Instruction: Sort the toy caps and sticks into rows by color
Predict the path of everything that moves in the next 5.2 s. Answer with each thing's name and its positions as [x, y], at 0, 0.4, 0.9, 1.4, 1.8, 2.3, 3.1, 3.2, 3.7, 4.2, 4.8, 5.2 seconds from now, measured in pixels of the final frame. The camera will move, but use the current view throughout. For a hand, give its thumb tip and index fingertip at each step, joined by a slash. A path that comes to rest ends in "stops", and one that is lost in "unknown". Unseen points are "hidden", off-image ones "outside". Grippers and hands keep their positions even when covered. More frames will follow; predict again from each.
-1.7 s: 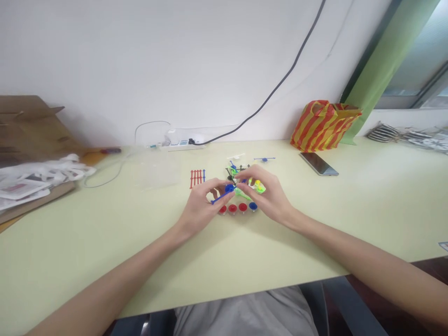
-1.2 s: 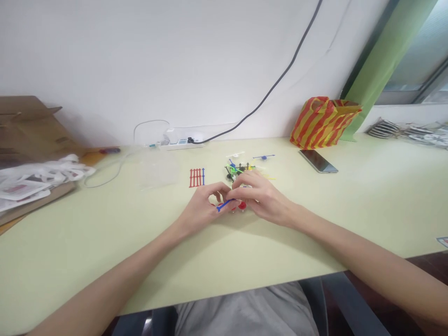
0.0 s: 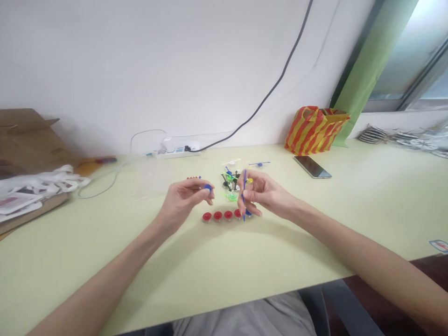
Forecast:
blue toy stick: [244, 195] [217, 169] [213, 183] [212, 184] [212, 172] [210, 184] [209, 183] [210, 184] [207, 183] stops
blue toy cap: [208, 189] [192, 181] [176, 173] [183, 173] [182, 174] [183, 175] [186, 176] stops
left hand: [212, 190]/[213, 189] [186, 174]/[182, 175] [183, 173]/[179, 173] [187, 175]/[184, 175] [188, 175]/[184, 174] [189, 176]/[185, 175] [190, 177]/[187, 177] stops
right hand: [242, 195]/[244, 191] [217, 170]/[219, 172] [215, 177]/[211, 176] [219, 183]/[214, 183] [213, 171]/[209, 172] [212, 182]/[211, 184] [209, 183]/[208, 182] [210, 183]/[207, 182] [206, 180]/[205, 179] [205, 181]/[205, 179] [202, 179]/[201, 178] [202, 181]/[201, 182]

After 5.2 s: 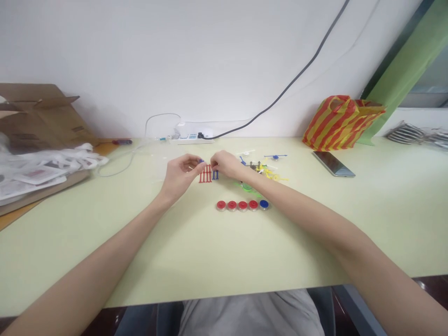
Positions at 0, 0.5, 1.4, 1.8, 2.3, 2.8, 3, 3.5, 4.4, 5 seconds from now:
blue toy cap: [202, 162] [201, 161] [202, 162] [202, 163] [202, 163] [202, 163] [202, 163] [206, 163] [277, 205] [274, 201]
left hand: [207, 165]/[203, 164] [207, 165]/[203, 164] [208, 165]/[204, 165] [208, 165]/[204, 165] [208, 165]/[204, 164] [209, 166]/[204, 165] [208, 165]/[204, 165] [215, 169]/[207, 163] [223, 183]/[231, 182] [221, 184]/[230, 185]
right hand: [214, 169]/[213, 169] [215, 170]/[212, 170] [214, 171]/[212, 172] [216, 167]/[215, 168] [219, 171]/[216, 171] [218, 171]/[216, 171] [218, 172]/[216, 172] [208, 161]/[209, 164] [280, 205]/[277, 209] [276, 202]/[272, 205]

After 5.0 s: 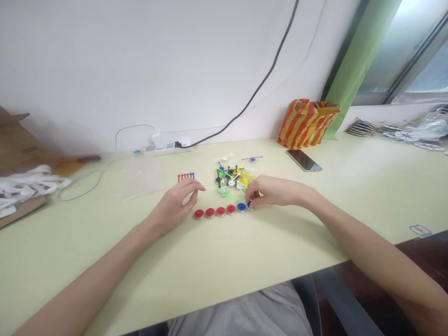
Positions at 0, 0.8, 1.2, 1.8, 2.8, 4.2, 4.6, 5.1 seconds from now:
blue toy stick: [253, 158] [249, 150] [184, 167] [180, 175] [203, 187] [199, 183] stops
blue toy cap: [253, 160] [251, 152] [184, 170] [181, 178] hidden hidden hidden hidden
left hand: [197, 194]/[206, 195] [197, 190]/[204, 190] [188, 177]/[189, 165] [182, 178]/[185, 175] [162, 167]/[164, 170] [166, 169]/[169, 172] stops
right hand: [253, 206]/[250, 209] [248, 156]/[248, 155] [170, 173]/[184, 171] [175, 177]/[183, 172] [208, 184]/[205, 191] [201, 178]/[199, 180] stops

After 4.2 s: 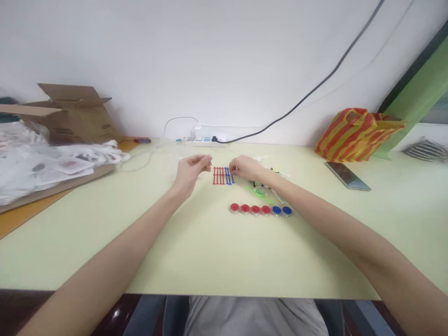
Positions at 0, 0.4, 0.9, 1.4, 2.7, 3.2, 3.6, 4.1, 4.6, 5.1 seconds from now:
blue toy cap: hidden hidden hidden hidden hidden hidden [227, 165] [281, 186] [303, 208] [298, 210]
left hand: [212, 157]/[212, 160] [212, 157]/[212, 160] [213, 157]/[212, 161] [213, 158]/[213, 160] [213, 158]/[213, 161] [213, 158]/[213, 161] [231, 164]/[225, 165] [232, 162]/[236, 170] [221, 165]/[223, 163] [222, 166]/[224, 164]
right hand: [234, 172]/[231, 174] [234, 173]/[230, 175] [234, 173]/[231, 175] [233, 173]/[231, 175] [234, 173]/[230, 175] [236, 170]/[232, 172] [231, 165]/[225, 166] [283, 189]/[278, 189] [309, 210]/[301, 211] [296, 189]/[297, 193]

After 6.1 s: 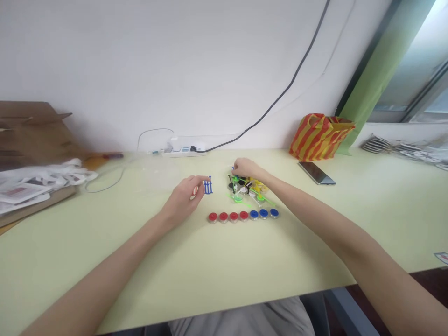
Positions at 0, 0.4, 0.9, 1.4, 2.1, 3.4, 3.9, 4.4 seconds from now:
blue toy stick: [234, 172] [235, 159] [204, 182] [208, 185] [215, 178] [220, 189] [219, 187] [214, 188]
blue toy cap: hidden [236, 160] [203, 180] [205, 182] hidden [200, 188] stops
right hand: [234, 174]/[236, 174] [234, 159]/[232, 160] [201, 182]/[207, 181] [202, 185]/[206, 180] [217, 177]/[219, 180] [224, 183]/[220, 186] [222, 184]/[220, 186] [216, 183]/[216, 185]

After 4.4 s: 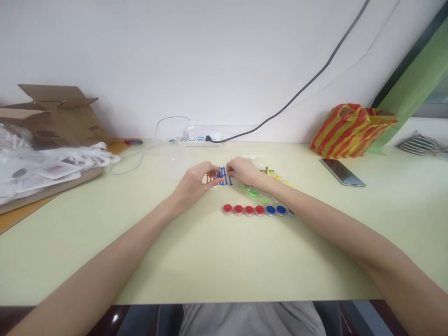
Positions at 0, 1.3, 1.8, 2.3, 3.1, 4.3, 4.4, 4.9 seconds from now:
blue toy cap: [218, 175] [219, 175] [218, 175] [218, 174] [237, 180] [305, 207] stops
left hand: [225, 178]/[221, 175] [225, 178]/[222, 174] [225, 179]/[222, 174] [223, 178]/[220, 173] [243, 189]/[235, 180] [222, 176]/[227, 169] stops
right hand: [231, 173]/[230, 175] [229, 171]/[230, 174] [229, 171]/[229, 173] [233, 163]/[230, 167] [238, 184]/[235, 182] [308, 211]/[309, 208] [307, 210]/[307, 208] [291, 181]/[300, 186]

